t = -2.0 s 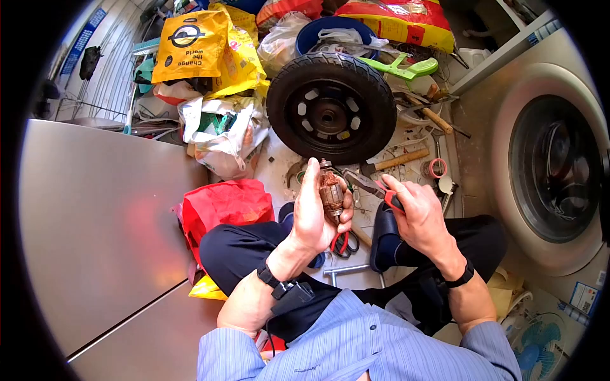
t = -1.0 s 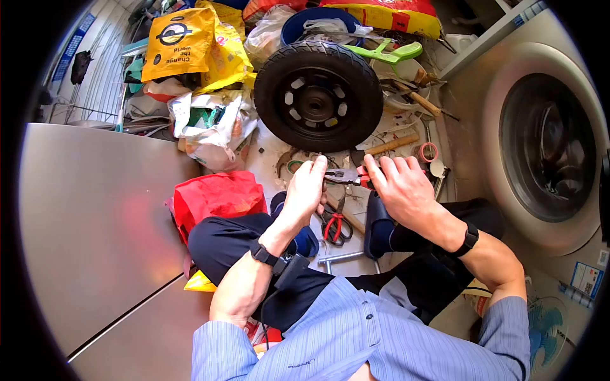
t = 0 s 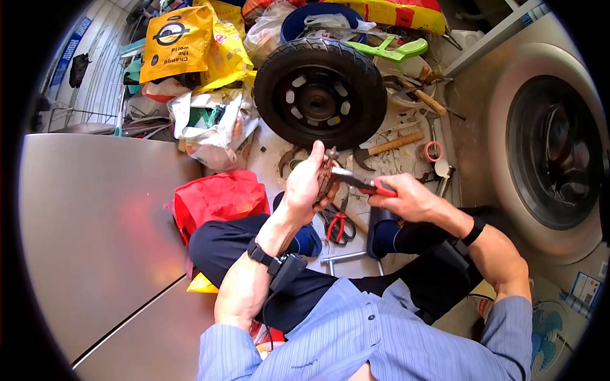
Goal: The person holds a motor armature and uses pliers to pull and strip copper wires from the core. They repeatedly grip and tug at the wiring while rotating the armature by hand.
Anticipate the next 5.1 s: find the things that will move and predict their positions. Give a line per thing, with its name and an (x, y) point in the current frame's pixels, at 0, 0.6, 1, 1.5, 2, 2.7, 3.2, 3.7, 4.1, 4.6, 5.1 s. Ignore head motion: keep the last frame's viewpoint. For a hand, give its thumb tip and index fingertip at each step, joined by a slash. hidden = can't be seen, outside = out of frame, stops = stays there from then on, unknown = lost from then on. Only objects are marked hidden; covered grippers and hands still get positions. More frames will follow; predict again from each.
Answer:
copper-wound motor armature: (326, 177) (325, 181) (325, 186) (331, 188) (326, 180) (324, 181) (331, 180) (337, 180) (340, 182) (344, 168) (335, 163)
red and black combination pliers: (371, 187) (370, 171) (366, 180) (372, 198) (369, 190) (371, 179) (374, 192) (376, 186) (380, 190) (376, 190) (372, 189)
left hand: (314, 140)/(336, 169) (322, 151)/(333, 168) (327, 157)/(328, 177) (327, 154)/(339, 187) (315, 145)/(339, 175) (316, 149)/(335, 167) (343, 167)/(332, 178) (336, 148)/(341, 169) (339, 146)/(347, 168) (341, 130)/(346, 149) (312, 126)/(338, 146)
right hand: (371, 201)/(370, 193) (391, 173)/(379, 152) (386, 178)/(379, 166) (375, 208)/(379, 199) (369, 208)/(367, 195) (384, 186)/(375, 168) (393, 190)/(391, 180) (394, 191)/(395, 186) (390, 197)/(392, 189) (373, 202)/(379, 194) (369, 201)/(372, 200)

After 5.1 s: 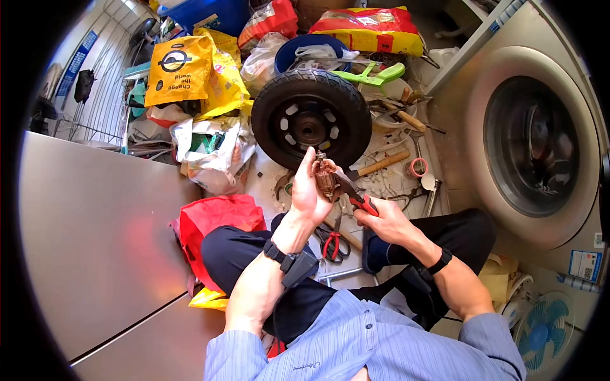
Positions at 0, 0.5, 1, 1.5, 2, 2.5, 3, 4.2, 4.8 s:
copper-wound motor armature: (325, 178) (315, 183) (319, 182) (323, 181) (327, 180) (323, 179) (313, 182) (333, 183) (337, 196)
red and black combination pliers: (359, 200) (364, 190) (390, 202) (393, 230) (400, 226) (385, 234) (352, 233) (398, 240) (409, 272)
left hand: (305, 147)/(327, 163) (298, 151)/(321, 168) (327, 159)/(331, 184) (342, 171)/(334, 188) (352, 175)/(338, 182) (305, 148)/(328, 166) (291, 143)/(309, 168) (327, 155)/(332, 177) (356, 195)/(339, 193)
right hand: (357, 211)/(361, 211) (359, 223)/(362, 220) (364, 229)/(368, 226) (353, 239)/(354, 243) (352, 232)/(356, 232) (352, 218)/(358, 215) (341, 214)/(347, 209) (360, 229)/(369, 230) (356, 237)/(360, 243)

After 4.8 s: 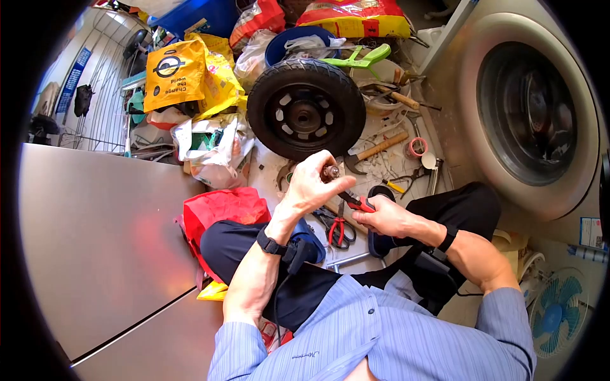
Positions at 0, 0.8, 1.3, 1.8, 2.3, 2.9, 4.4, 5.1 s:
copper-wound motor armature: (329, 173) (311, 161) (309, 156) (301, 149) (275, 155) (277, 157) (304, 152) (254, 133)
red and black combination pliers: (360, 203) (346, 184) (346, 177) (359, 181) (373, 179) (376, 177) (376, 177) hidden
red-handled long-nose pliers: (338, 222) (338, 222) (338, 222) (338, 222) (338, 222) (335, 223) (349, 147) (318, 132)
left hand: (347, 170)/(331, 170) (291, 126)/(312, 148) (289, 128)/(308, 135) (308, 138)/(303, 131) (290, 145)/(282, 141) (251, 144)/(277, 139) (287, 102)/(318, 122) (226, 129)/(242, 109)
right hand: (353, 215)/(358, 222) (341, 193)/(350, 193) (341, 188)/(349, 190) (357, 192)/(367, 193) (381, 181)/(383, 177) (335, 209)/(344, 203) (350, 162)/(361, 146) (329, 143)/(324, 126)

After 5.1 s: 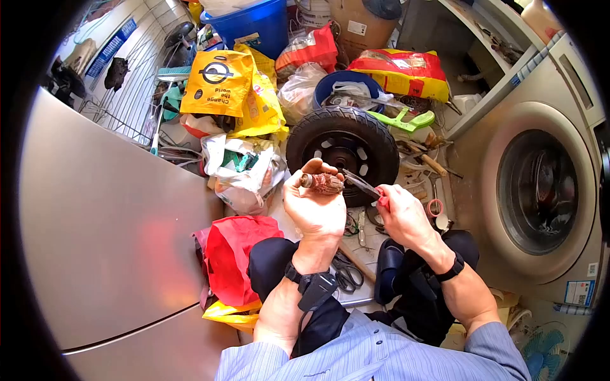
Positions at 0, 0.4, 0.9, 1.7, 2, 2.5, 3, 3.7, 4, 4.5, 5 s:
copper-wound motor armature: (324, 184) (337, 181) (354, 180) (344, 195) (350, 201) (352, 199) (347, 195) (340, 200) (341, 203) (345, 201) (350, 200)
red-handled long-nose pliers: (377, 195) (380, 197) (389, 199) (380, 219) (380, 236) (395, 219) (395, 224) (389, 226) stops
left hand: (295, 172)/(317, 157) (313, 172)/(327, 158) (346, 174)/(350, 152) (333, 165)/(351, 170) (346, 173)/(364, 177) (347, 176)/(362, 170) (360, 206)/(351, 160) (359, 209)/(344, 164) (361, 220)/(341, 162) (330, 189)/(346, 162) (338, 196)/(352, 164)
right hand: (381, 205)/(380, 188) (384, 204)/(385, 190) (391, 205)/(393, 196) (379, 222)/(382, 217) (372, 249)/(378, 253) (385, 228)/(390, 220) (389, 238)/(394, 238) (384, 240)/(388, 236) (384, 242)/(387, 239) stops

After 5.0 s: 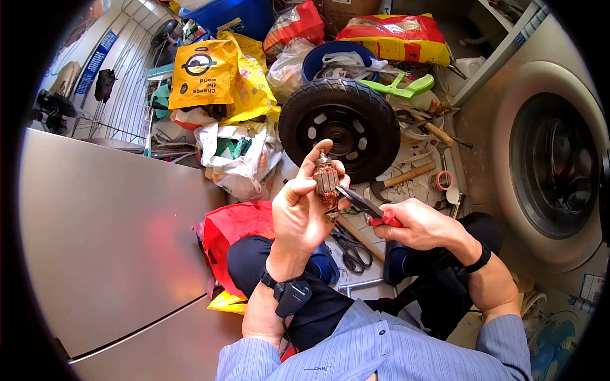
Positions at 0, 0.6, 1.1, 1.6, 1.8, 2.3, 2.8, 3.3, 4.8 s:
copper-wound motor armature: (327, 184) (336, 179) (374, 196) (384, 195) (384, 196) (384, 194) (383, 196) (382, 196) (398, 196)
red-handled long-nose pliers: (380, 213) (385, 204) (411, 165) (428, 159) (426, 160) (420, 158) (420, 162) (413, 170) (426, 170)
left hand: (309, 180)/(328, 140) (347, 194)/(333, 144) (377, 210)/(372, 174) (383, 210)/(375, 182) (384, 210)/(375, 185) (377, 208)/(371, 186) (378, 209)/(373, 190) (376, 210)/(369, 200) (392, 209)/(385, 189)
right hand: (380, 232)/(381, 224) (382, 220)/(387, 214) (393, 185)/(387, 175) (405, 173)/(403, 174) (403, 173)/(401, 173) (401, 171)/(397, 173) (402, 179)/(396, 171) (390, 202)/(386, 169) (406, 210)/(401, 174)

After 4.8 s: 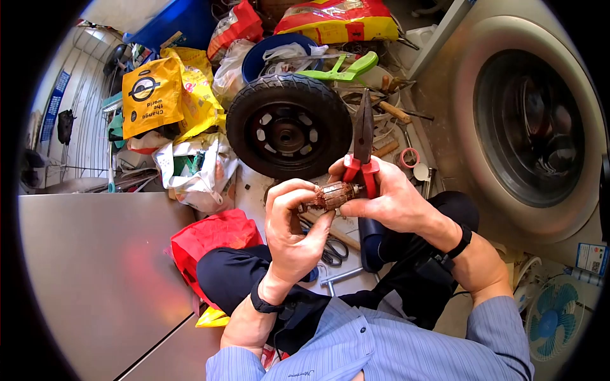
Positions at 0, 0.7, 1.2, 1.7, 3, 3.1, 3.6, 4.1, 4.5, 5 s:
copper-wound motor armature: (333, 196) (330, 192) (326, 193) (327, 197) (318, 187) (320, 186) (324, 185) (327, 186) (325, 191) (321, 194)
red-handled long-nose pliers: (362, 161) (363, 157) (358, 158) (354, 161) (348, 161) (349, 159) (353, 160) (353, 160) (349, 163) (343, 167)
left hand: (331, 210)/(314, 192) (333, 208)/(314, 180) (329, 209)/(311, 181) (322, 206)/(312, 186) (296, 177)/(307, 174) (297, 178)/(310, 174) (303, 179)/(320, 177) (317, 185)/(322, 174) (312, 192)/(316, 182) (307, 193)/(311, 185)
right hand: (344, 211)/(334, 170) (344, 201)/(337, 169) (339, 202)/(333, 173) (340, 198)/(332, 181) (341, 192)/(329, 182) (340, 191)/(332, 183) (340, 187)/(337, 183) (340, 181)/(338, 184) (340, 177)/(332, 187) (339, 176)/(327, 188)

